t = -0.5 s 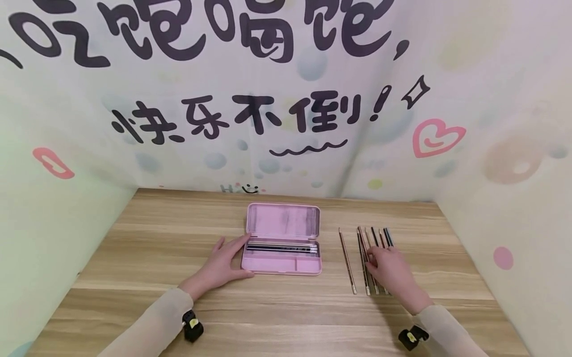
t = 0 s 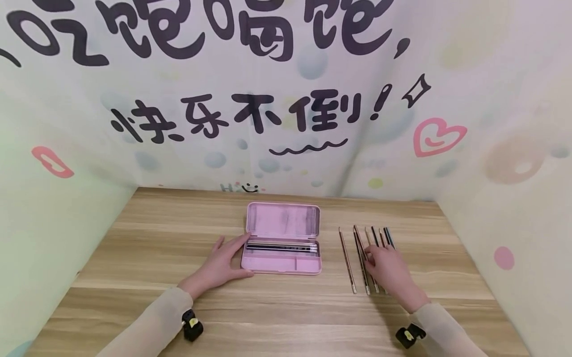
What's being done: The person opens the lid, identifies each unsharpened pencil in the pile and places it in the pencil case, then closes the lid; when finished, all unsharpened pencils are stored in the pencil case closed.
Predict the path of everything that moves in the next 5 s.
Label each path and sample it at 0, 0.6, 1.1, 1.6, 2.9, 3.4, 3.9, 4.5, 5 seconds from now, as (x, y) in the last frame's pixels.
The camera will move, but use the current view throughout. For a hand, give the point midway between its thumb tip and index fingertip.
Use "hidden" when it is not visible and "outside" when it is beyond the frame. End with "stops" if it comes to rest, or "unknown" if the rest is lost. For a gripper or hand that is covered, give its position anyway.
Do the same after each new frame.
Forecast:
red unsharpened pencil: (366, 258) (365, 255) (354, 240) (315, 234) (279, 249) stops
right hand: (365, 257) (365, 259) (353, 243) (317, 240) (286, 251) (289, 251) (305, 253) (345, 252) (373, 250)

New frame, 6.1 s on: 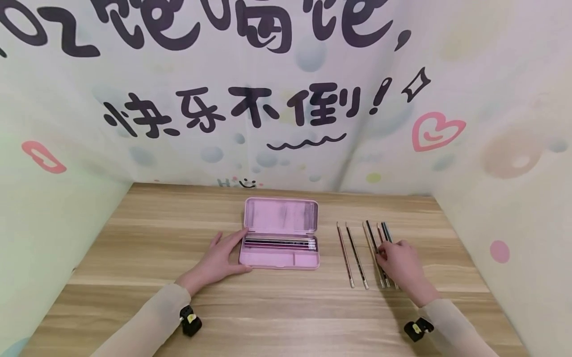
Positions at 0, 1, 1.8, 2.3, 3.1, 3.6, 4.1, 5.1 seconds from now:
dark blue unsharpened pencil: (378, 253) (363, 238) (305, 236) (280, 245) stops
right hand: (376, 255) (363, 242) (313, 240) (290, 245) (284, 249) (287, 248) (299, 246) (366, 248)

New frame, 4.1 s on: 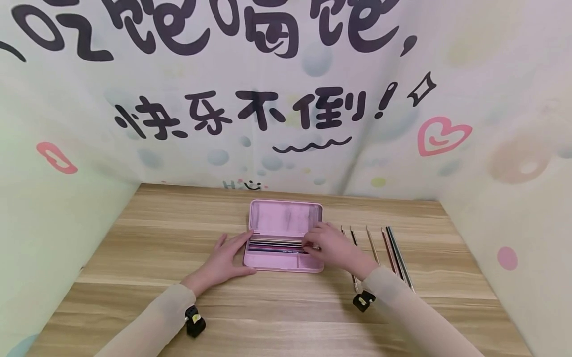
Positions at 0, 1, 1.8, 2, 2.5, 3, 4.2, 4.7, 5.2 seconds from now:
teal unsharpened pencil: (402, 259) (402, 259) (402, 259) (402, 259) (407, 259) (413, 261) (374, 250) (338, 239) (294, 239)
right hand: (303, 249) (371, 252) (403, 257) (403, 260) (407, 265) (419, 274) (382, 262) (352, 250) (320, 245)

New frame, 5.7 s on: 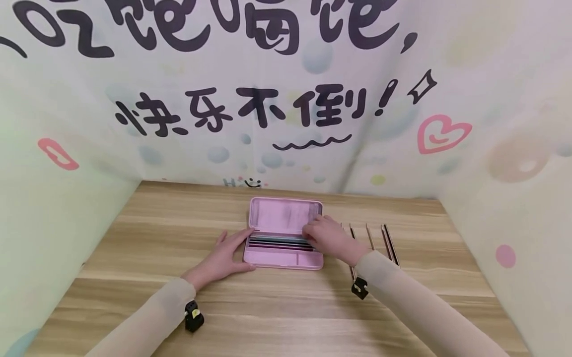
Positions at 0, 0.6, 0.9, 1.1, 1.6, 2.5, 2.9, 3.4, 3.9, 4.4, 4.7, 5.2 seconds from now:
black and gold unsharpened pencil: (396, 257) (396, 257) (396, 257) (396, 257) (396, 257) (396, 257) (396, 257) (395, 256) (397, 256) (399, 252) (401, 249) (390, 245)
right hand: (307, 241) (300, 241) (302, 240) (305, 240) (324, 236) (381, 247) (395, 259) (398, 269) (400, 269) (404, 266) (406, 264) (394, 258)

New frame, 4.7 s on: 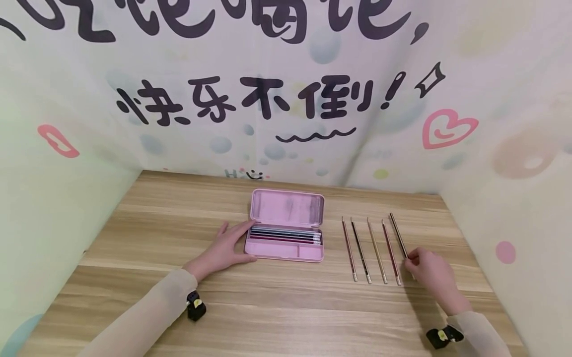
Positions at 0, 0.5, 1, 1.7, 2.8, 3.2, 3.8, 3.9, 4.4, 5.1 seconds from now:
black and gold unsharpened pencil: (402, 245) (391, 240) (361, 232) (311, 229) (285, 234) stops
right hand: (406, 260) (396, 253) (370, 243) (326, 234) (304, 238) (304, 237) (323, 199) (323, 198) (318, 199) (319, 229)

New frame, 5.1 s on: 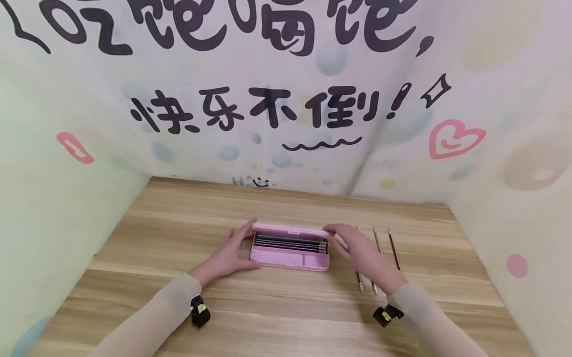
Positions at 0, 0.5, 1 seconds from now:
right hand: (324, 236) (318, 258) unknown

